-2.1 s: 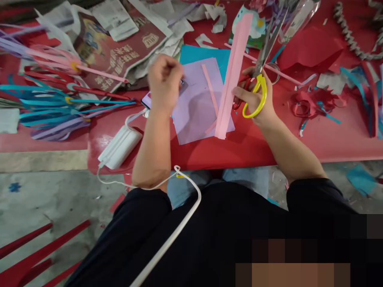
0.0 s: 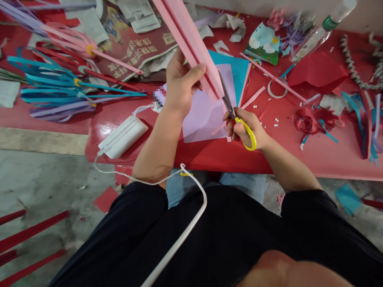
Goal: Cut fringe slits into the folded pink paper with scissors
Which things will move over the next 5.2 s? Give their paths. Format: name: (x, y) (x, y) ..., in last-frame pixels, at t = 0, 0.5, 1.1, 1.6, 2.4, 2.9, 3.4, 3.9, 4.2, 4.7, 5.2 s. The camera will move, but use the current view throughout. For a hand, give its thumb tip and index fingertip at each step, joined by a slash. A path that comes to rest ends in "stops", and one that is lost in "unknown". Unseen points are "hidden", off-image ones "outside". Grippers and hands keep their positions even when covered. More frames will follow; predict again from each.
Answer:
folded pink paper: (191, 44) (196, 46) (196, 45) (206, 50) (207, 50) (212, 52) (211, 53) (214, 54) (214, 55) (217, 56) (225, 59)
yellow-handled scissors: (233, 114) (233, 114) (233, 115) (234, 114) (235, 114) (236, 114) (237, 114) (237, 114) (236, 114) (239, 115) (241, 112)
left hand: (205, 61)/(196, 54) (209, 72)/(200, 48) (209, 70)/(200, 51) (218, 79)/(212, 58) (221, 86)/(214, 64) (221, 89)/(217, 69) (222, 92)/(217, 69) (227, 94)/(220, 73) (227, 91)/(220, 72) (223, 102)/(221, 76) (233, 104)/(228, 86)
right hand: (235, 126)/(224, 122) (233, 124)/(225, 123) (230, 124)/(227, 125) (237, 130)/(226, 123) (238, 128)/(228, 123) (237, 128)/(228, 123) (236, 128)/(228, 124) (237, 129)/(227, 127) (233, 126)/(228, 126) (238, 128)/(226, 129) (238, 122)/(231, 126)

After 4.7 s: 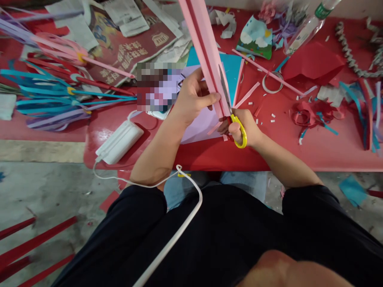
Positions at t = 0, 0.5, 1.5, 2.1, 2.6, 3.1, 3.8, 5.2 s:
folded pink paper: (206, 54) (214, 57) (198, 59) (202, 61) (203, 64) (204, 66) (204, 66) (206, 72)
left hand: (216, 101)/(212, 74) (225, 103)/(220, 84) (207, 76)/(203, 71) (215, 79)/(211, 78) (214, 84)/(215, 79) (224, 87)/(217, 86) (221, 92)/(214, 87) (210, 75)/(212, 76)
right hand: (230, 127)/(221, 128) (229, 121)/(225, 125) (224, 135)/(227, 129) (223, 130)/(231, 127) (226, 130)/(222, 127) (224, 132)/(235, 127) (224, 129)/(232, 127) (226, 133)/(229, 125)

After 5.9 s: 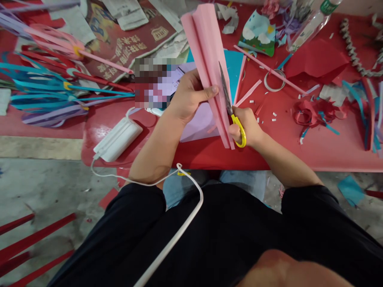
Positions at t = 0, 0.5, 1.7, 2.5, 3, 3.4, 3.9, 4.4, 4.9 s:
folded pink paper: (211, 70) (212, 72) (216, 82) (220, 93) (222, 95) (222, 94) (227, 106) (227, 109) (222, 102)
yellow-handled scissors: (232, 112) (233, 113) (232, 112) (234, 110) (235, 110) (234, 110) (238, 107) (242, 100) (256, 90)
left hand: (218, 84)/(216, 77) (221, 86)/(219, 80) (216, 76)/(217, 72) (222, 85)/(221, 82) (227, 90)/(221, 83) (228, 89)/(222, 82) (235, 97)/(225, 95) (236, 97)/(227, 95) (228, 86)/(220, 89)
right hand: (225, 131)/(235, 123) (227, 128)/(237, 123) (228, 129)/(234, 122) (227, 125)/(235, 122) (233, 121)/(238, 122) (228, 124)/(231, 123) (236, 116)/(240, 121) (229, 103)/(238, 114) (222, 103)/(235, 97)

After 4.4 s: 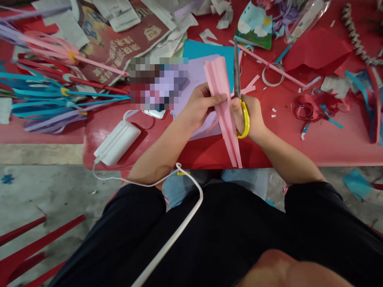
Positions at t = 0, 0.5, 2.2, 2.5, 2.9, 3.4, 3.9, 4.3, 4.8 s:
folded pink paper: (224, 107) (218, 100) (224, 94) stops
yellow-handled scissors: (239, 97) (253, 86) (259, 79) stops
smartphone: (165, 90) (165, 90) (169, 83) (163, 86) (163, 87) (165, 87) (162, 89) (161, 90) (164, 87)
left hand: (232, 94)/(224, 93) (223, 84)/(216, 87) (181, 83)/(176, 83) (162, 71)/(156, 70) (166, 75)/(161, 75) (173, 84)/(161, 81) (161, 85)/(159, 75) (161, 86)/(156, 76) (167, 84)/(148, 79)
right hand: (224, 101)/(235, 112) (218, 101)/(232, 94) (228, 88)/(240, 86) (228, 88)/(241, 86) (228, 89)/(239, 86) (226, 90)/(238, 87) stops

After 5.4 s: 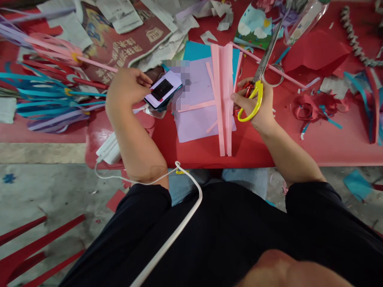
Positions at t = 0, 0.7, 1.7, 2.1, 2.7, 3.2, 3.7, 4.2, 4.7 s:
folded pink paper: (224, 96) (222, 100) (220, 99) (225, 94) (233, 81) (244, 66) (173, 41) (179, 44) (185, 48)
yellow-handled scissors: (257, 81) (253, 83) (252, 82) (257, 79) (265, 74) (282, 64) (224, 107) stops
smartphone: (163, 89) (164, 89) (151, 93) stops
left hand: (166, 88)/(151, 86) (166, 84)/(154, 79) (227, 96)/(220, 90) (229, 110)/(229, 97) (225, 107)/(230, 96) (230, 116)/(230, 106) (197, 71)/(188, 61) (206, 73)/(195, 66) (208, 79)/(200, 70)
right hand: (226, 92)/(239, 88) (223, 95)/(238, 90) (222, 98)/(235, 87) (227, 90)/(240, 85) (239, 81)/(250, 77) (275, 47)/(266, 63) (217, 118)/(219, 121) (218, 119)/(217, 123) (216, 116)/(219, 122)

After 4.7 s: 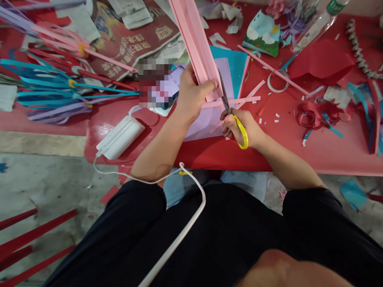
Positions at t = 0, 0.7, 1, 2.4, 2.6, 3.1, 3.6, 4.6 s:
folded pink paper: (196, 48) (196, 49) (196, 49) (209, 54) (207, 55) (200, 56) (195, 57) (201, 60)
left hand: (216, 81)/(209, 71) (217, 82)/(210, 72) (216, 82)/(210, 72) (225, 91)/(222, 81) (226, 89)/(221, 80) (214, 81)/(211, 72) (211, 77)/(210, 71) (215, 80)/(209, 65)
right hand: (223, 118)/(223, 124) (223, 117)/(223, 123) (222, 117)/(224, 124) (228, 118)/(226, 122) (226, 116)/(225, 123) (222, 121)/(224, 124) (221, 129)/(222, 126) unknown

